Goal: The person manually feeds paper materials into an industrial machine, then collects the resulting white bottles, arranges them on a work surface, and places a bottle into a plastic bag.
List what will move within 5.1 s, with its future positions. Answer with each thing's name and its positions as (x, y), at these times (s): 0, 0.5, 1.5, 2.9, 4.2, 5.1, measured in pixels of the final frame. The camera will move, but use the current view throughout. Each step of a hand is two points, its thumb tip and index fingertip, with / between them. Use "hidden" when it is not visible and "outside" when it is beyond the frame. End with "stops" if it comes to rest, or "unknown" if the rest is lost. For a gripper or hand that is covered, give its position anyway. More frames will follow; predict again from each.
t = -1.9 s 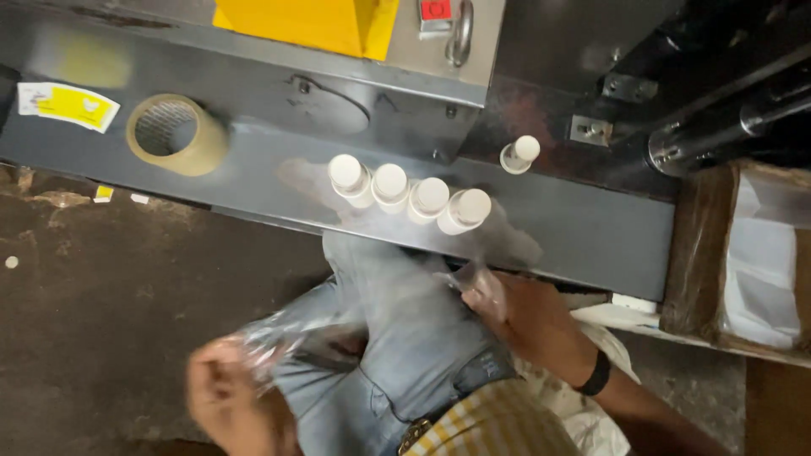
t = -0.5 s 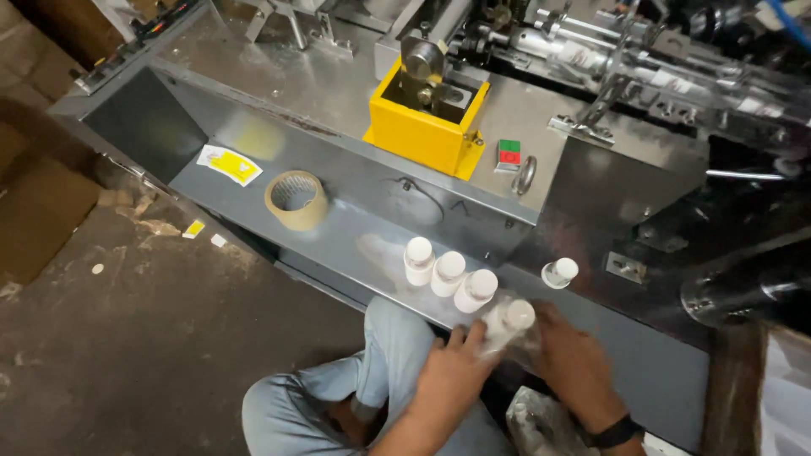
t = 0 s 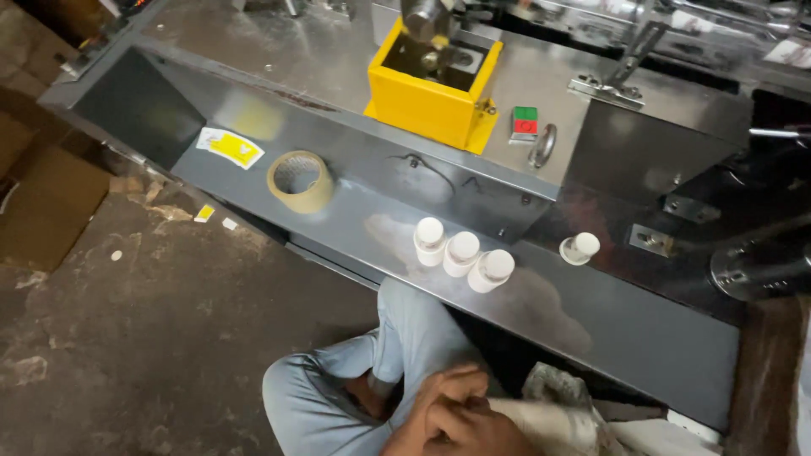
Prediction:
stack of white paper cups: (532, 421) (458, 427) hidden hidden hidden hidden
stack of white paper cups: (490, 270) (490, 270) (490, 270) (490, 270) (493, 418) hidden
clear plastic bag: (532, 421) (473, 407) hidden hidden hidden hidden
clear plastic bag: hidden hidden (471, 395) (462, 374) (460, 384) hidden
left hand: (481, 410)/(484, 388) (470, 399)/(466, 367) (470, 402)/(468, 399) (445, 395)/(449, 388) (464, 398)/(473, 366) (530, 416)/(537, 398)
right hand: (437, 454)/(442, 441) (480, 406)/(474, 393) (489, 429)/(493, 374) (472, 408)/(463, 400) (458, 385)/(462, 377) (562, 350)/(569, 326)

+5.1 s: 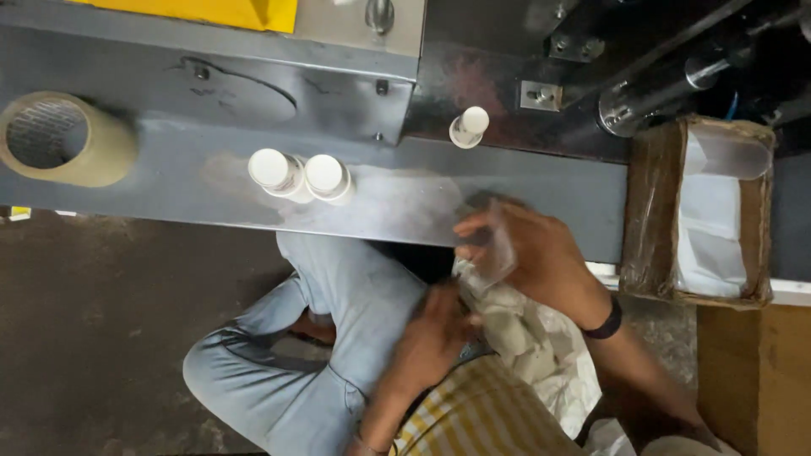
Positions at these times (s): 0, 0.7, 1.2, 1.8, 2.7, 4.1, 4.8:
stack of white paper cups: (328, 179) (328, 179) (328, 179) (328, 179) (343, 198) (316, 361) (290, 342)
clear plastic bag: (489, 253) (358, 296) (338, 296) (294, 188) (339, 199) (316, 361) (318, 329)
left hand: (452, 314)/(456, 293) (310, 317)/(330, 334) (338, 323)/(331, 325) (326, 261)/(319, 228) (339, 270)/(336, 241) (322, 373)/(307, 339) (284, 356)/(288, 317)
right hand: (459, 254)/(462, 226) (401, 264)/(410, 243) (381, 357)/(382, 354) (340, 193)/(322, 173) (358, 228)/(364, 172) (321, 385)/(331, 359) (335, 357)/(334, 330)

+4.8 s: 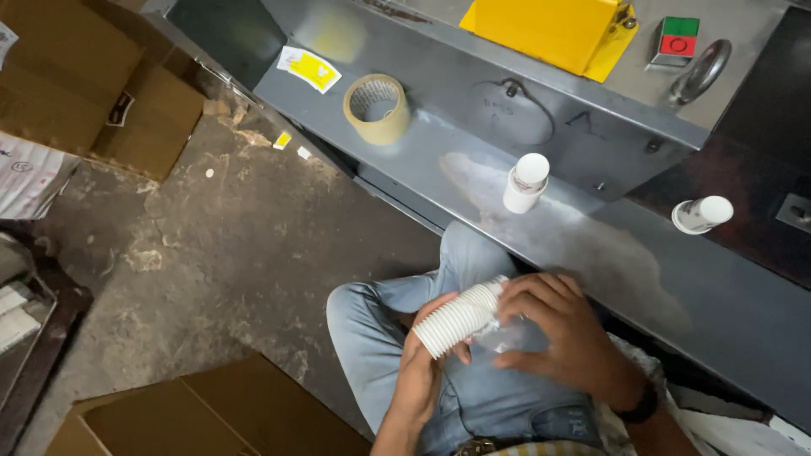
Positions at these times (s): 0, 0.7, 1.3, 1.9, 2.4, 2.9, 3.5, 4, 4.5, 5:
stack of white paper cups: (456, 320) (461, 331) (496, 364) (535, 312) hidden hidden hidden hidden hidden hidden
stack of white paper cups: hidden hidden hidden hidden hidden hidden (661, 242) (578, 196) (567, 190) (570, 194)
short stack of paper cups: hidden hidden hidden hidden hidden hidden hidden (505, 271) (527, 276) (595, 280)
clear plastic bag: (488, 323) (465, 326) (496, 354) (539, 317) hidden hidden hidden hidden hidden hidden
left hand: (447, 328)/(459, 301) (448, 339)/(455, 308) (499, 363)/(499, 334) (509, 289)/(516, 289) (619, 364)/(621, 360) (615, 350)/(613, 349) (547, 262)/(558, 247) (505, 271)/(506, 264) (526, 275)/(526, 268) (553, 284)/(567, 246)
right hand: (504, 351)/(503, 331) (478, 335)/(485, 324) (502, 311)/(501, 307) unknown

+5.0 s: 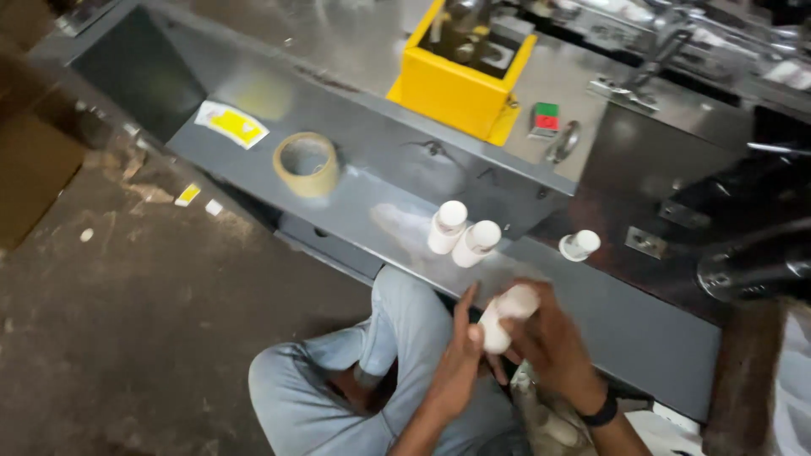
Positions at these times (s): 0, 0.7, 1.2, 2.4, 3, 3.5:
stack of white paper cups: (476, 243) (476, 243) (476, 243) (476, 243) (472, 253) (527, 385)
short stack of paper cups: (504, 319) (601, 234) stops
clear plastic bag: hidden hidden outside (474, 377) (433, 234) (528, 385)
left hand: (472, 327)/(478, 291) (479, 372)/(477, 363) (510, 380)/(505, 373) (471, 370)/(470, 381) (467, 298)/(479, 278) (464, 368)/(455, 347)
right hand: (513, 311)/(523, 281) (806, 338)/outside (786, 377)/(780, 372) (472, 382)/(484, 380) (499, 259)/(498, 240) (441, 421)/(435, 409)

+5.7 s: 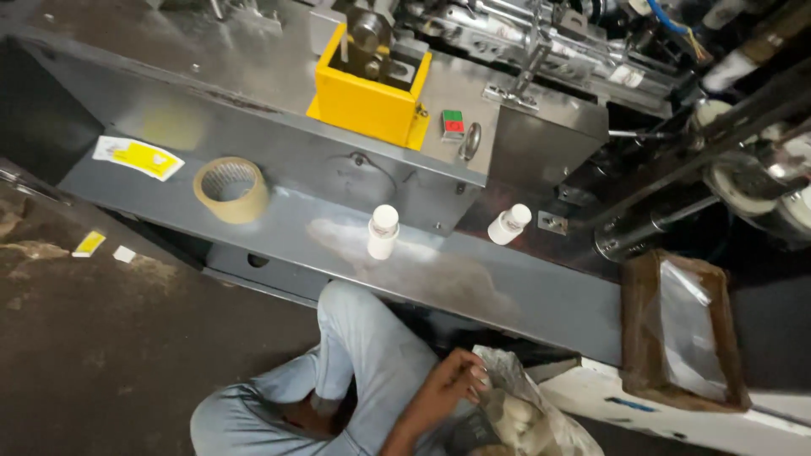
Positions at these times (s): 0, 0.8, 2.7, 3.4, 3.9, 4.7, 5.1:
stack of white paper cups: (509, 224) (465, 248) (411, 246) stops
short stack of paper cups: hidden hidden hidden (427, 224) (536, 230) (513, 238) (513, 238)
clear plastic bag: hidden hidden hidden hidden hidden (685, 309) (738, 284)
left hand: (473, 371)/(479, 368) (470, 375)/(474, 373) (446, 347)/(459, 347) (453, 358)/(461, 358) (451, 360)/(460, 359) (439, 359)/(452, 360) (446, 361)/(456, 362)

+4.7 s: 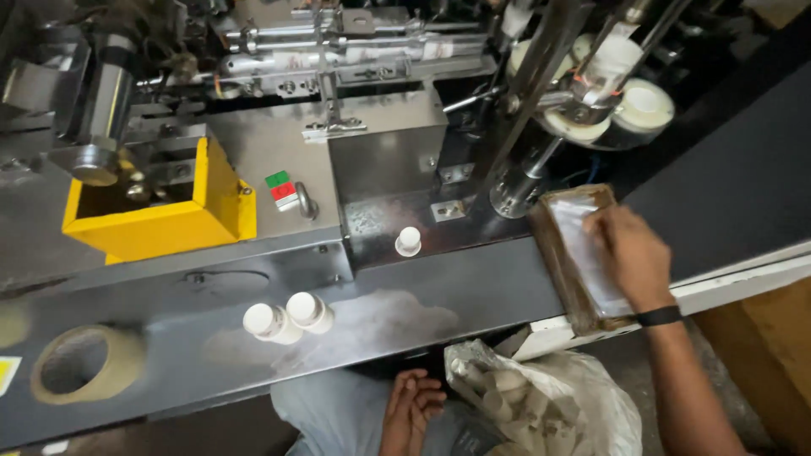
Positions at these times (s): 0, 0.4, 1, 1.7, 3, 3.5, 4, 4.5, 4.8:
stack of white paper cups: (309, 313) (309, 313) (309, 313) (309, 313) (335, 334) (403, 402) (381, 442) outside (416, 405)
clear plastic bag: (580, 234) (601, 204) outside (321, 455) (337, 335) (404, 400) (377, 425) outside (423, 406)
left hand: (409, 381)/(421, 373) (414, 381)/(425, 373) (312, 447)/(316, 433) outside (348, 382)/(345, 362) outside/(358, 445) (408, 440)/(351, 409) (370, 429)/(372, 415) (403, 404)/(403, 404)
right hand: (592, 234)/(589, 228) (630, 178)/(642, 175) (431, 455)/outside outside/(351, 440) (356, 328)/(350, 312) outside (364, 415)/(351, 390) (375, 452)/(357, 430) (427, 438)/(398, 387)

